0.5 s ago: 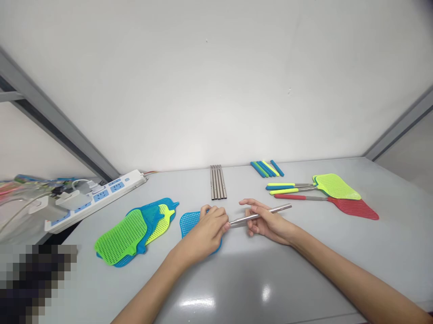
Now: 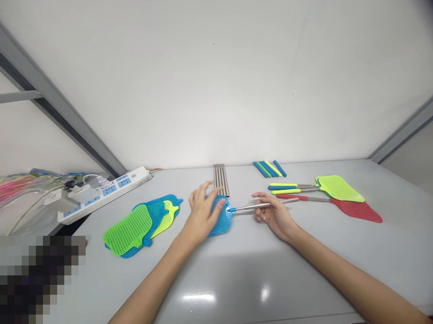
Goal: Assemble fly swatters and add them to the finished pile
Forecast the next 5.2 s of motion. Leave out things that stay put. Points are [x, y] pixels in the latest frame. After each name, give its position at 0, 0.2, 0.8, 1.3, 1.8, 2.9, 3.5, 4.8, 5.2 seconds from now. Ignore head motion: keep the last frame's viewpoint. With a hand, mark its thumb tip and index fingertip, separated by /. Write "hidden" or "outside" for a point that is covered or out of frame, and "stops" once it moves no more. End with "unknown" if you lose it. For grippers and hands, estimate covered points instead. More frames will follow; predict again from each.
blue mesh swatter head: [215, 216] [219, 204] [224, 216] [224, 218] [225, 219] [235, 235] [235, 245] [231, 231] [219, 213]
metal rod: [266, 205] [272, 200] [275, 202] [275, 203] [275, 203] [280, 205] [277, 207] [276, 201] [272, 196]
left hand: [223, 202]/[224, 191] [214, 194]/[210, 186] [227, 207]/[231, 204] [228, 208]/[231, 206] [228, 209]/[233, 208] [236, 219]/[237, 215] [237, 228]/[236, 226] [230, 215]/[235, 215] [223, 200]/[226, 198]
right hand: [263, 199]/[255, 196] [270, 194]/[263, 193] [275, 196]/[272, 200] [273, 197]/[269, 202] [272, 198]/[269, 204] [291, 182]/[301, 193] [289, 180]/[299, 193] [292, 177]/[299, 190] [288, 180]/[295, 186]

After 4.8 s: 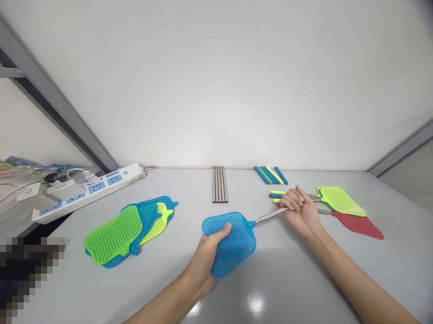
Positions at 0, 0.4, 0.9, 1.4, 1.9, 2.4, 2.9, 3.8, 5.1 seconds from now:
blue mesh swatter head: [230, 242] [219, 222] [223, 230] [226, 238] [224, 236] [223, 231] [222, 227] [217, 222] [225, 235]
metal rod: [279, 212] [274, 204] [276, 214] [278, 217] [277, 218] [275, 214] [273, 213] [269, 213] [277, 217]
left hand: [230, 225]/[235, 224] [224, 208]/[227, 205] [229, 215]/[231, 213] [232, 221]/[231, 220] [230, 220]/[230, 221] [228, 216]/[233, 217] [225, 214]/[231, 212] [221, 211]/[227, 208] [230, 219]/[235, 221]
right hand: [298, 187]/[304, 201] [291, 190]/[299, 197] [294, 199]/[302, 210] [299, 200]/[307, 213] [300, 200]/[307, 213] [302, 197]/[308, 211] [298, 199]/[303, 209] [293, 200]/[300, 212] [303, 201]/[308, 214]

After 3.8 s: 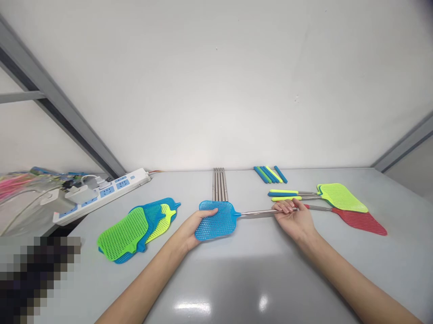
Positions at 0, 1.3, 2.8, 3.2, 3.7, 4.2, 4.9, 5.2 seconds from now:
blue mesh swatter head: [216, 221] [224, 233] [218, 217] [210, 260] [214, 268] [210, 262] [198, 239] [194, 235]
metal rod: [268, 212] [275, 215] [272, 208] [265, 223] [265, 226] [263, 220] [257, 231] [256, 232]
blue handle grip: [281, 174] [281, 174] [281, 174] [281, 174] [281, 174] [281, 174] [283, 175] [290, 173]
left hand: [220, 210]/[226, 208] [227, 217]/[233, 219] [214, 203]/[210, 194] [238, 238]/[238, 239] [240, 242]/[237, 253] [239, 238]/[240, 246] [236, 237]/[235, 241] [232, 233]/[236, 237]
right hand: [290, 198]/[297, 209] [300, 198]/[305, 211] [294, 195]/[303, 202] [283, 200]/[292, 209] [286, 197]/[294, 209] [303, 182]/[298, 177] [292, 174]/[292, 173] [300, 173]/[300, 170]

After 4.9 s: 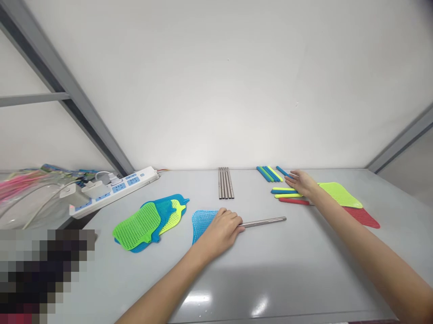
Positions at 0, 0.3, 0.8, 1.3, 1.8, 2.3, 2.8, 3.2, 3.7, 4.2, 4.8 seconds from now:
blue mesh swatter head: [208, 229] [205, 225] [199, 217] [197, 214] [200, 213] [199, 213] [198, 215] [199, 215] [205, 224] [202, 235] [201, 240]
metal rod: [263, 221] [262, 222] [255, 202] [250, 196] [253, 198] [254, 200] [252, 201] [251, 202] [263, 218] [262, 223] [257, 229]
blue handle grip: [284, 173] [291, 172] [291, 188] [284, 192] [286, 193] [287, 194] [278, 195] [268, 199] [283, 217] [282, 222] [276, 227]
left hand: [244, 227]/[242, 231] [240, 224]/[243, 228] [230, 212]/[238, 209] [229, 206]/[234, 202] [231, 207]/[237, 203] [231, 207]/[237, 204] [231, 209]/[236, 206] [232, 209]/[237, 207] [245, 222]/[246, 222] [248, 229]/[243, 233] [247, 234]/[245, 238]
right hand: [293, 172]/[293, 171] [300, 171]/[300, 169] [306, 187]/[303, 184] [300, 192]/[298, 191] [301, 191]/[299, 191] [300, 191]/[297, 192] [299, 192]/[292, 192] [295, 194]/[286, 194] [294, 194]/[282, 194] [283, 200]/[272, 203] [274, 206]/[263, 212]

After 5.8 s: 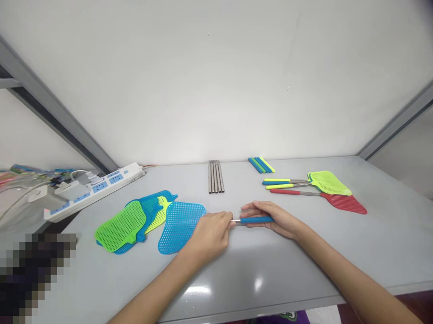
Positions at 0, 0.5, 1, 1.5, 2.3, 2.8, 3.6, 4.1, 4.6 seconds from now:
blue mesh swatter head: [181, 227] [181, 235] [179, 252] [178, 249] [182, 234] [183, 231] [183, 229] [184, 222] [195, 183]
metal rod: [238, 221] [238, 224] [238, 234] [238, 232] [237, 226] [237, 224] [237, 224] [236, 220] [239, 200]
blue handle grip: [257, 220] [256, 221] [256, 230] [255, 228] [253, 224] [254, 222] [254, 222] [253, 219] [255, 207]
left hand: [234, 222]/[229, 230] [237, 225]/[231, 231] [240, 234]/[233, 244] [238, 233]/[233, 241] [238, 227]/[232, 235] [239, 227]/[233, 233] [238, 226]/[232, 231] [237, 222]/[236, 224] [246, 229]/[251, 221]
right hand: [257, 202]/[245, 209] [255, 223]/[245, 222] [254, 232]/[245, 234] [252, 230]/[243, 232] [253, 221]/[242, 224] [254, 218]/[243, 219] [253, 223]/[243, 223] [254, 219]/[242, 217] [257, 205]/[246, 202]

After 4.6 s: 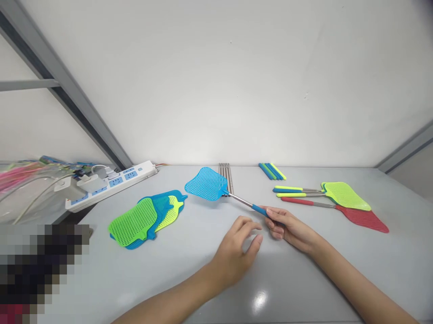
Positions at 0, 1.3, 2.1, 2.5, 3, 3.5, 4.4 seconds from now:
blue mesh swatter head: [207, 184] [199, 195] [196, 192] [193, 188] [235, 151] [236, 156] [241, 156]
metal rod: [250, 205] [250, 211] [244, 232] [239, 229] [243, 212] [247, 213] [249, 212]
blue handle grip: [267, 213] [269, 218] [263, 247] [256, 243] [245, 233] [248, 233] [250, 232]
left hand: [258, 236]/[263, 227] [224, 200]/[232, 201] [232, 205]/[247, 217] [226, 198]/[236, 205] [249, 167]/[243, 191] [250, 167]/[244, 190] [254, 171]/[247, 191]
right hand: [269, 212]/[257, 208] [269, 216]/[256, 211] [260, 248]/[256, 248] [253, 243]/[245, 246] [233, 229]/[251, 241] [238, 225]/[254, 240] [240, 225]/[255, 239]

